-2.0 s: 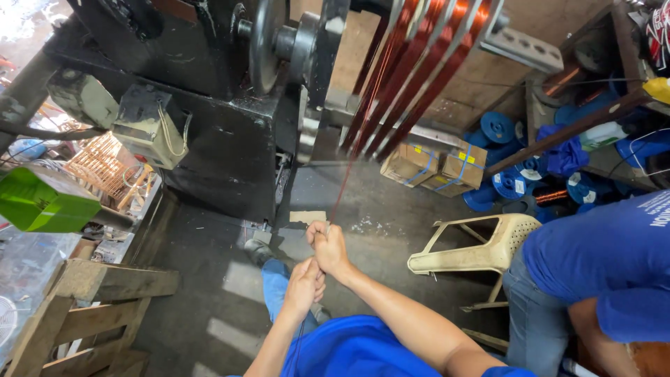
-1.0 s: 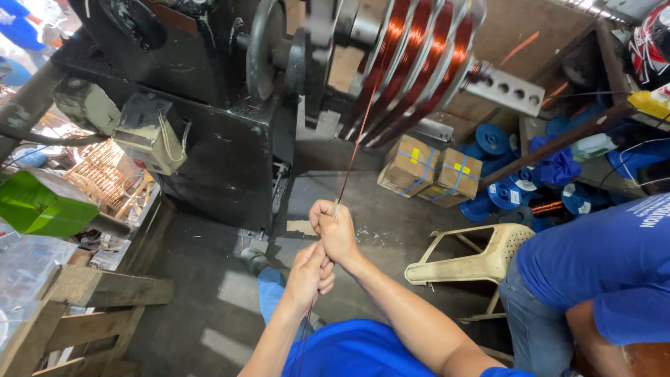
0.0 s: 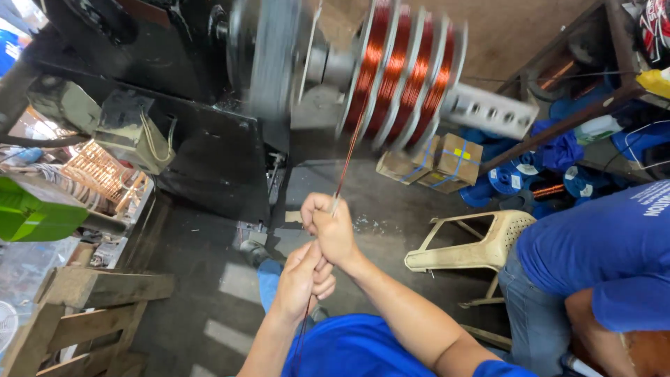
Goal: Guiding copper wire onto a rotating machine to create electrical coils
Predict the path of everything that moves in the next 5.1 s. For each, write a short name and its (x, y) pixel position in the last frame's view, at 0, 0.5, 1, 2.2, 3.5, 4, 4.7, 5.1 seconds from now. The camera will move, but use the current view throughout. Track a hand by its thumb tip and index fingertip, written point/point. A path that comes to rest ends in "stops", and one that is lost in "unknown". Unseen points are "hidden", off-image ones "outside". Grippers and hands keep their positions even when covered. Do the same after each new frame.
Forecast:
copper feed wire: (341, 180) (330, 197) (327, 198) (329, 192) (333, 178) (324, 198) (335, 180) (328, 189)
white wire guide sleeve: (334, 206) (322, 221) (319, 217) (320, 214) (325, 203) (318, 216) (327, 203) (321, 209)
right hand: (312, 219)/(308, 225) (309, 234)/(302, 238) (307, 230)/(301, 234) (306, 226)/(300, 231) (308, 211)/(298, 219) (307, 229)/(302, 233) (310, 214)/(300, 221) (307, 225)/(302, 229)

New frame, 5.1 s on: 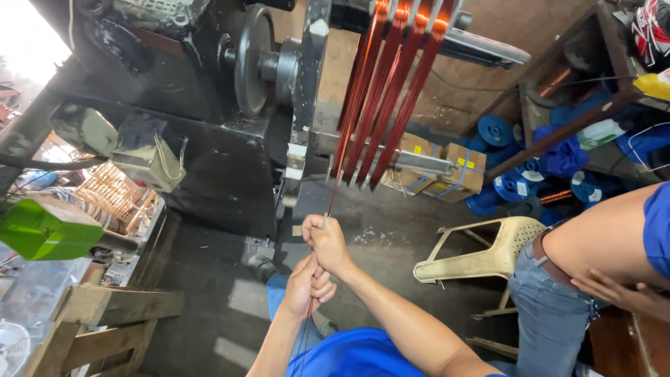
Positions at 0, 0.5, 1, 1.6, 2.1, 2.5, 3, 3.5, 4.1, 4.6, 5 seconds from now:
right hand: (313, 237)/(308, 241) (315, 233)/(309, 238) (319, 228)/(313, 233) (313, 229)/(308, 234) (317, 230)/(312, 235) (318, 238)/(313, 242) (317, 227)/(313, 231) (317, 235)/(313, 240) (314, 231)/(310, 235) (314, 222)/(310, 227) (315, 232)/(311, 236)

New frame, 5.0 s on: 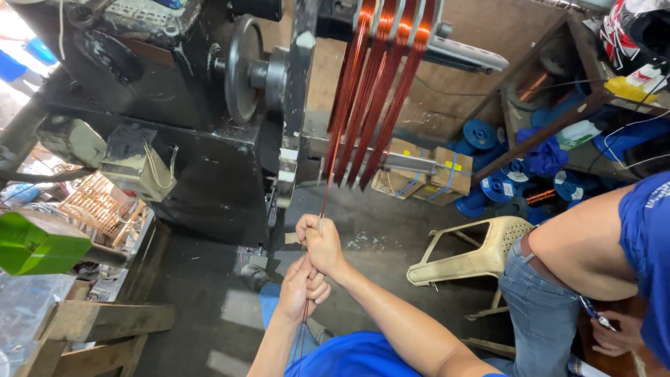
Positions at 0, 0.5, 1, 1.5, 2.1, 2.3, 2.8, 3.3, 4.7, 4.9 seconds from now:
copper feed wire: (323, 204) (327, 193) (316, 211) (315, 219) (318, 242) (313, 248) (299, 270) hidden (293, 246) (290, 250)
white wire guide sleeve: (319, 224) (319, 218) (312, 228) (310, 239) (314, 313) (312, 324) hidden hidden (255, 288) (255, 288)
coil winding form with copper coils: (375, 89) (375, 89) (375, 89) (375, 89) (370, 112) (368, 110) (365, 97) (375, 86) stops
left hand: (309, 254)/(310, 275) (306, 251)/(306, 274) (309, 253)/(306, 271) (307, 264)/(305, 281) (291, 190)/(259, 183) (290, 195)/(264, 200) (290, 199)/(270, 206) (302, 224)/(305, 231) (170, 207)/(136, 190) (151, 211)/(137, 197)
right hand: (308, 237)/(304, 241) (306, 233)/(300, 238) (307, 234)/(301, 241) (308, 248)/(304, 253) (316, 282)/(312, 284) (314, 297)/(310, 300) (311, 311)/(304, 313) (308, 311)/(306, 314) (344, 182)/(335, 178) (342, 183)/(332, 179)

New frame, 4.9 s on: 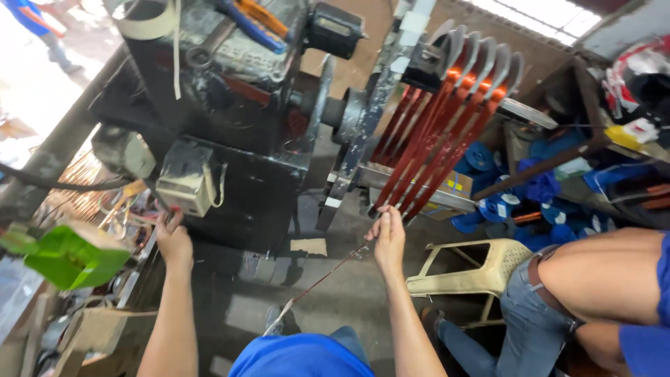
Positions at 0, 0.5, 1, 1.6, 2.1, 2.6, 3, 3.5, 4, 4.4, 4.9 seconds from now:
copper feed wire: (330, 273) (330, 267) hidden hidden hidden (322, 246) (322, 246) (322, 246) (322, 246) hidden hidden
short copper tie wire: hidden hidden hidden hidden hidden hidden hidden hidden (222, 224) (404, 148) (404, 133)
left hand: (185, 224)/(172, 209) (387, 171)/(387, 155) (402, 152)/(396, 147) (395, 154)/(395, 160) (372, 197)/(371, 179) (97, 266)/(96, 262) (103, 249)/(103, 249) (83, 257)/(88, 253) (207, 226)/(220, 232) (411, 140)/(408, 142) (412, 136)/(409, 138)
right hand: (388, 215)/(378, 210) (378, 216)/(369, 211) (358, 230)/(353, 234) (408, 148)/(410, 136) (412, 130)/(429, 150) (416, 139)/(418, 162) (420, 141)/(421, 166) (414, 146)/(413, 168) (392, 156)/(396, 155) (387, 159)/(394, 149) (392, 175)/(397, 155)

